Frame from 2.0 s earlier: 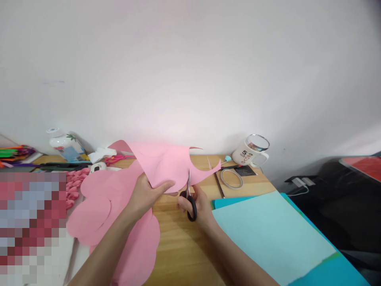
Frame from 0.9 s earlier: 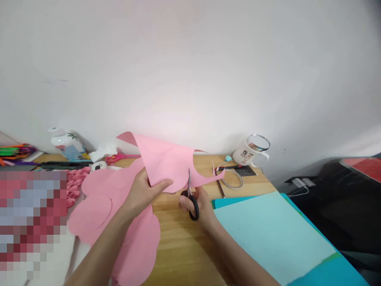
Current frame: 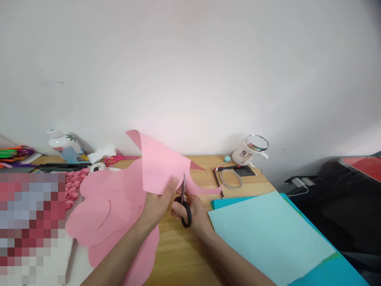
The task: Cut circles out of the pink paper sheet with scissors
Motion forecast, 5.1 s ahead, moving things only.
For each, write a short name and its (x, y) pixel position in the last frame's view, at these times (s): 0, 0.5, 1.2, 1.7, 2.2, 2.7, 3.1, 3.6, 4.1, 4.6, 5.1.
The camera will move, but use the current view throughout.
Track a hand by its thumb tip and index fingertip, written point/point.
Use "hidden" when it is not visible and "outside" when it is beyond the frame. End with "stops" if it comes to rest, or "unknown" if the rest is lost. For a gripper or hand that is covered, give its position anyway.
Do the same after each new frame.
left hand: (176, 179)/(177, 186) (172, 178)/(171, 184) (177, 183)/(176, 192) (177, 182)/(177, 188) (177, 183)/(177, 184) (176, 182)/(177, 185) (176, 181)/(175, 184) (174, 179)/(172, 176) (172, 179)/(171, 182) (172, 178)/(171, 176) (175, 180)/(173, 173)
right hand: (170, 203)/(173, 201) (173, 204)/(174, 199) (172, 205)/(176, 203) (173, 207)/(177, 202) (172, 209)/(176, 202) (173, 207)/(176, 202) (172, 206)/(177, 204) (169, 209)/(174, 204) (170, 207)/(174, 202) (171, 206)/(175, 207) (172, 204)/(179, 208)

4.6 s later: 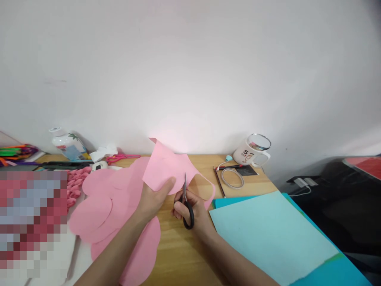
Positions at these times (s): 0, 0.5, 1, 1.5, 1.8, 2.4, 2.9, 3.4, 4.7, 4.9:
pink paper sheet: (168, 169) (169, 170) (169, 169) (169, 168) (173, 168) (179, 169) (179, 169) (179, 169) (181, 169) (183, 171)
left hand: (174, 177)/(172, 175) (176, 178)/(174, 172) (176, 178)/(175, 178) (174, 178)/(174, 177) (173, 177)/(174, 173) (178, 182)/(179, 180) (179, 183)/(179, 188) (179, 182)/(178, 186) (178, 182)/(178, 183) (181, 184)/(181, 182)

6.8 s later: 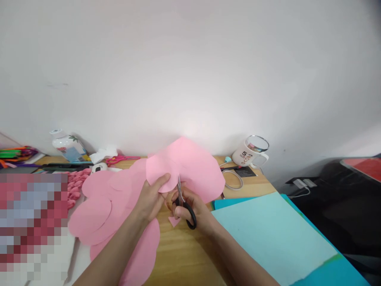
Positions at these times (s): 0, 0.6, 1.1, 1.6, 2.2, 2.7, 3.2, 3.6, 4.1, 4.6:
black-handled scissors: (183, 203) (188, 199) stops
pink paper sheet: (189, 165) (193, 166) (194, 168) (193, 171) (194, 169) (198, 170) (204, 171) (212, 169) (210, 171) (203, 175)
left hand: (172, 173)/(173, 171) (177, 178)/(175, 180) (177, 178)/(174, 184) (175, 178)/(172, 180) (179, 180)/(174, 183) (180, 181)/(179, 182) (180, 181)/(179, 183) (180, 181)/(179, 182) (177, 181)/(175, 185) (177, 181)/(175, 183)
right hand: (173, 214)/(176, 204) (176, 205)/(181, 202) (177, 203)/(181, 204) (179, 202)/(181, 206) (178, 201)/(184, 208) (178, 209)/(183, 201) (176, 209)/(183, 202) (176, 206)/(184, 203) (177, 206)/(182, 204) (179, 205)/(184, 210)

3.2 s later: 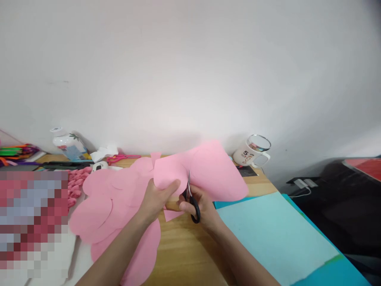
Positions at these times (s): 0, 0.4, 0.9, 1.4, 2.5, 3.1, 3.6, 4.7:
pink paper sheet: (205, 170) (214, 168) (211, 170) (204, 174) (210, 179) (208, 180) (208, 180) (211, 184)
right hand: (177, 208)/(184, 201) (177, 205)/(185, 202) (178, 204)/(183, 203) (180, 204)/(185, 209) (179, 204)/(185, 199) (178, 204)/(183, 200) (181, 204)/(185, 203) (179, 210)/(186, 197)

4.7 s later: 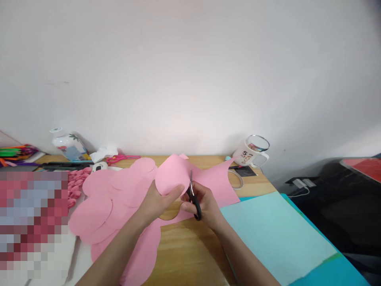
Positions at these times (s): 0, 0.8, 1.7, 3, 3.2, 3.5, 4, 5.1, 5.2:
left hand: (184, 185)/(181, 179) (183, 185)/(181, 177) (181, 180)/(178, 180) (179, 185)/(179, 177) (179, 183)/(178, 176) (178, 181)/(176, 184) (182, 184)/(182, 183) (178, 178)/(179, 183) (181, 179)/(181, 181)
right hand: (179, 210)/(186, 197) (181, 203)/(188, 202) (180, 202)/(186, 206) (182, 201)/(186, 198) (182, 201)/(187, 200) (181, 201)/(187, 203) (179, 203)/(188, 199) (179, 202)/(185, 203) (178, 203)/(183, 202)

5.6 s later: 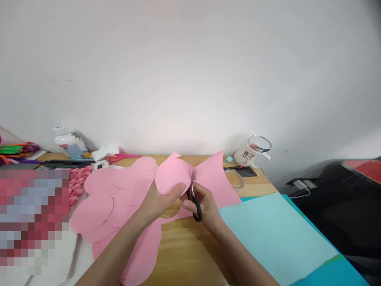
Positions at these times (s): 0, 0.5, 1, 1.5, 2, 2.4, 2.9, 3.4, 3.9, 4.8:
pink paper sheet: (211, 180) (211, 180) (212, 179) (211, 179) (211, 178) (209, 178) (210, 178) (210, 179) (210, 179) (211, 199)
left hand: (183, 183)/(182, 175) (184, 183)/(184, 174) (186, 183)/(188, 178) (183, 182)/(185, 183) (181, 182)/(181, 183) (181, 179)/(181, 181) (184, 184)/(183, 178) (185, 184)/(185, 178) (181, 182)/(181, 181) (181, 183)/(178, 185)

